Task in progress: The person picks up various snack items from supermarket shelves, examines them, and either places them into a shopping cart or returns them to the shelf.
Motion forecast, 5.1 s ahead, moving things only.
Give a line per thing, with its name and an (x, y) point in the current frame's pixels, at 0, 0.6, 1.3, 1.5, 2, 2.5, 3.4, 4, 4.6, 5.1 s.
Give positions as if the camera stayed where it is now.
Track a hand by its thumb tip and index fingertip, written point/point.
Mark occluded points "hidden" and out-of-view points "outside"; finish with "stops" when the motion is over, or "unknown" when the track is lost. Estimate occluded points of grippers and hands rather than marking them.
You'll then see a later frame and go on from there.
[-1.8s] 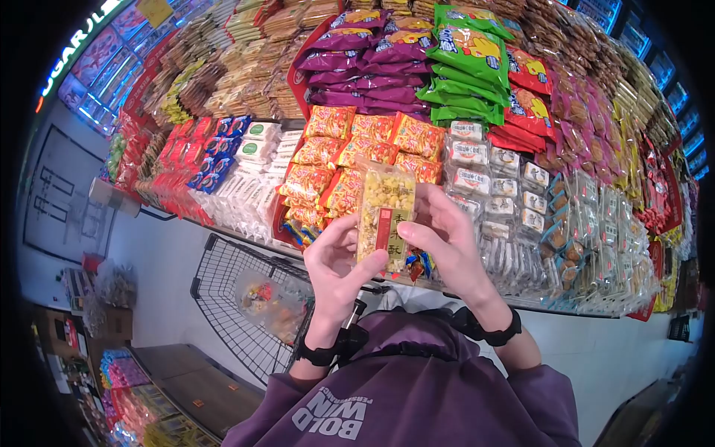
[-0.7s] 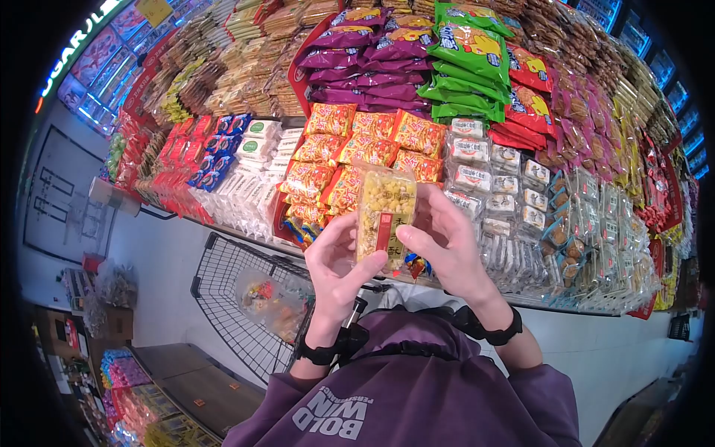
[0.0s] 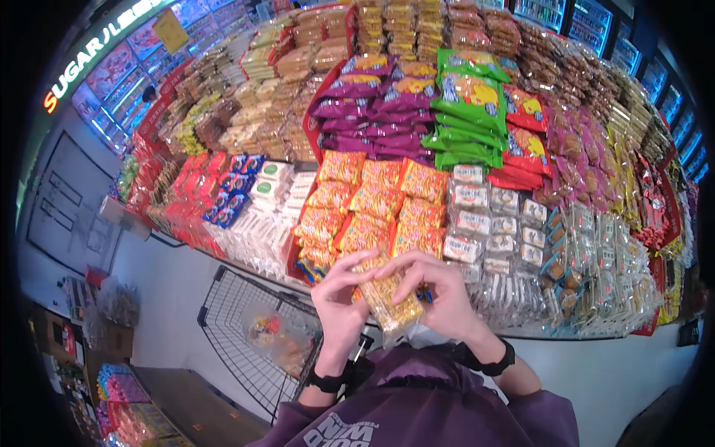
yellow puffed grain bar in clear wrapper: (388, 293) (398, 268) (405, 269) (397, 264) (508, 262) (609, 256) (628, 289) (637, 360) (654, 336) (665, 289)
black wire shopping cart: (268, 333) (268, 333) (268, 333) (268, 333) (268, 333) (298, 348) (296, 365) (315, 385) (359, 391) (392, 380)
left hand: (376, 291)/(377, 276) (408, 304)/(388, 259) (410, 283)/(387, 247) (406, 282)/(370, 248) (411, 285)/(413, 276) (349, 353)/(337, 356) (366, 356)/(349, 356) (383, 377)/(370, 375) (427, 382)/(408, 387) (448, 374)/(434, 379)
right hand: (402, 295)/(397, 300) (398, 268)/(412, 238) (423, 270)/(418, 249) (420, 290)/(415, 251) (524, 281)/(507, 246) (620, 248)/(599, 246) (640, 281)/(625, 275) (650, 352)/(637, 346) (665, 329)/(653, 318) (676, 282)/(660, 273)

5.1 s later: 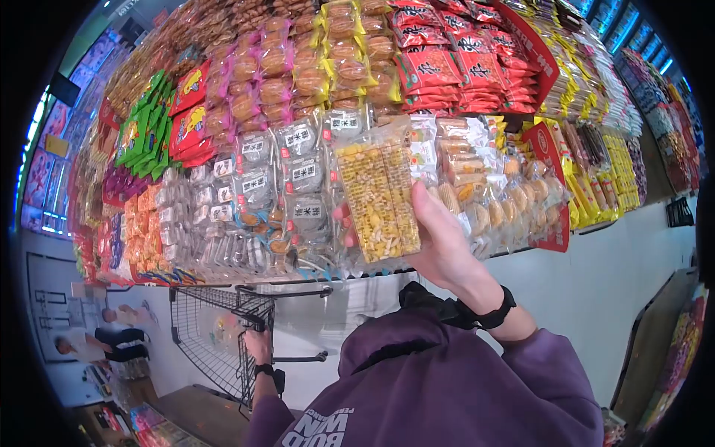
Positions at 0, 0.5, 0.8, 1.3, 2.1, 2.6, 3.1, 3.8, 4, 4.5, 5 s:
yellow puffed grain bar in clear wrapper: (379, 199) (422, 164) (437, 154) (421, 155) (405, 168) (414, 125) (397, 91) (385, 15) outside outside outside
black wire shopping cart: (219, 337) (233, 336) (239, 331) (240, 332) (200, 297) stops
left hand: (264, 327)/(257, 333) (281, 312)/(275, 319) (286, 304)/(281, 312) (292, 299)/(286, 308) (382, 223)/(344, 147) (397, 164)/(387, 111) (347, 133)/(359, 110) (353, 90)/(335, 58) (306, 89)/(300, 65) outside outside
right hand: (418, 170)/(353, 169) (455, 138)/(387, 145) (470, 131)/(404, 135) (449, 136)/(391, 138) (417, 202)/(413, 134) (469, 152)/(439, 110) (456, 119)/(447, 85) (412, 38)/(392, 7) outside outside outside

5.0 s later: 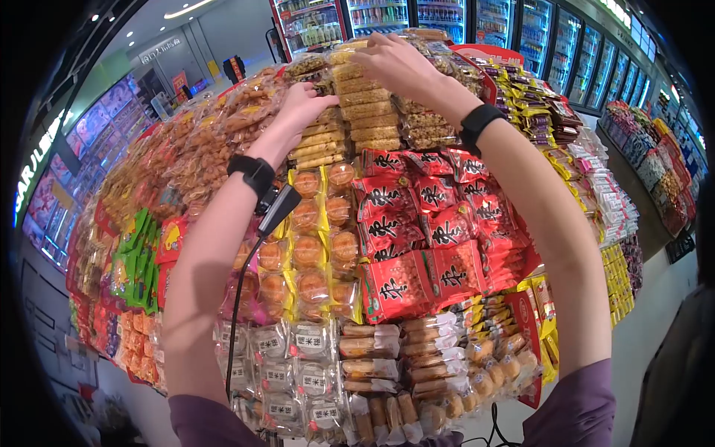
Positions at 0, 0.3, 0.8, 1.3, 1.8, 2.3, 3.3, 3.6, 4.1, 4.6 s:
left hand: (340, 97)/(311, 85) (366, 118)/(328, 87) (364, 114)/(341, 103) (358, 100)/(332, 67) (317, 41)/(323, 57) (315, 37)/(314, 53) (245, 435)/(262, 434) (221, 406)/(217, 388) (284, 180)/(281, 169) (305, 159)/(295, 157)
right hand: (365, 74)/(352, 54) (388, 106)/(356, 59) (382, 98)/(360, 58) (384, 107)/(368, 60) (357, 60)/(364, 51) (369, 64)/(363, 51) (392, 298)/(367, 269) (352, 196)/(332, 170) (315, 149)/(298, 106) (316, 154)/(300, 115)

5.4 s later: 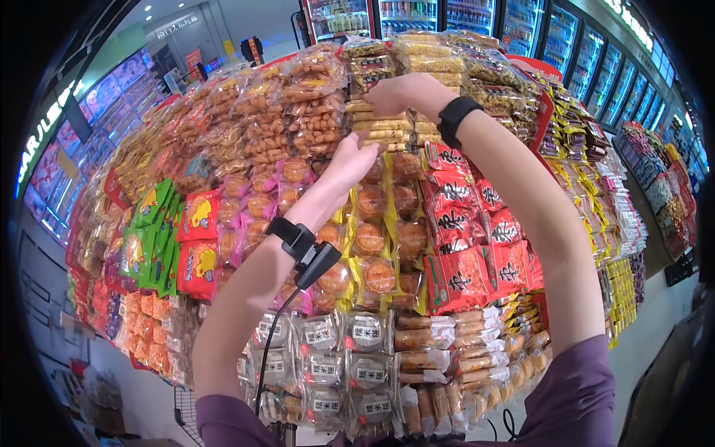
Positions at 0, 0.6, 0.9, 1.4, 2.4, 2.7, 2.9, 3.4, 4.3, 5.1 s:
dark brown nut bar in clear wrapper: (372, 73) (365, 69) (360, 65) (370, 77) (367, 81) (367, 80) (361, 64) (363, 61) (365, 51) (360, 46)
left hand: (377, 145)/(371, 136) (371, 148)/(362, 139) (360, 148)/(354, 141) (361, 150)/(354, 142) (360, 150)/(353, 139) (359, 149)/(353, 140) (355, 152)/(349, 142) (357, 162)/(351, 148) (356, 159)/(351, 146) (348, 166)/(346, 151)
right hand: (377, 117)/(377, 105) (366, 81)/(358, 72) (367, 70)/(368, 53) (376, 82)/(363, 75) (379, 90)/(376, 86) (373, 83)/(373, 82) (360, 66)/(362, 62) (371, 57)/(361, 52) (361, 53)/(360, 44) (362, 45)/(355, 41)

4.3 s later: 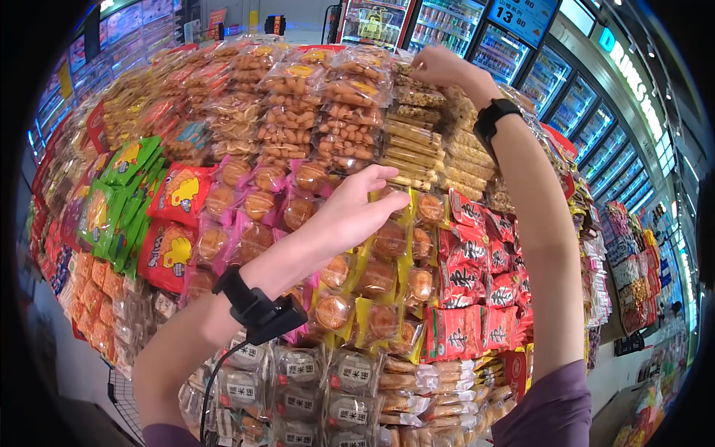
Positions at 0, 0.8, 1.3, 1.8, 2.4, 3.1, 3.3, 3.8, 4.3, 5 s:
dark brown nut bar in clear wrapper: (420, 74) (415, 65) (417, 83) (414, 87) (413, 88) (418, 87) (418, 87) (418, 87) hidden hidden
right hand: (417, 74)/(418, 64) (418, 66)/(412, 58) (418, 106)/(416, 76) (400, 104)/(409, 71) (415, 113)/(409, 70) (423, 91)/(410, 57) (436, 72)/(425, 36) (521, 159)/(513, 108) (539, 395)/(538, 378) outside

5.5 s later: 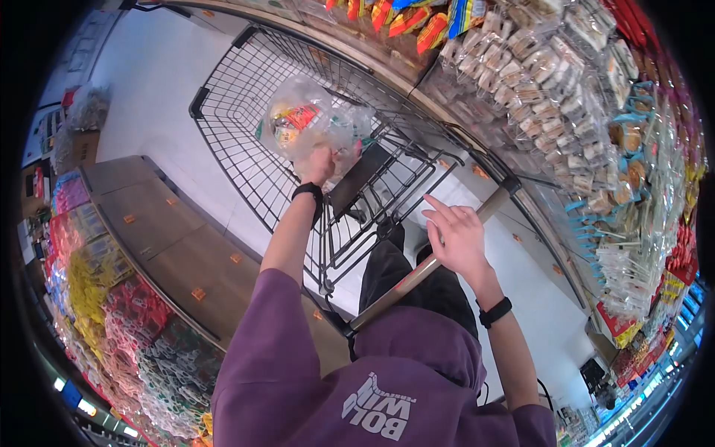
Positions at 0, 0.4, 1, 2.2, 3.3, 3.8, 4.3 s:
cracker pack with green and red label: hidden hidden (323, 155) (458, 224) (655, 352) (636, 359) (629, 372)
left hand: (327, 159)/(330, 156) (325, 158)/(323, 143) (324, 152)/(313, 155) (399, 255)/(439, 248) (652, 342)/(662, 349) (625, 364)/(637, 367) (629, 360)/(638, 376)
right hand: (432, 224)/(430, 216) (434, 222)/(430, 217) (435, 225)/(432, 216) (484, 261)/(513, 229) (637, 368)/(641, 370) (649, 339)/(656, 343) (638, 359)/(654, 360)

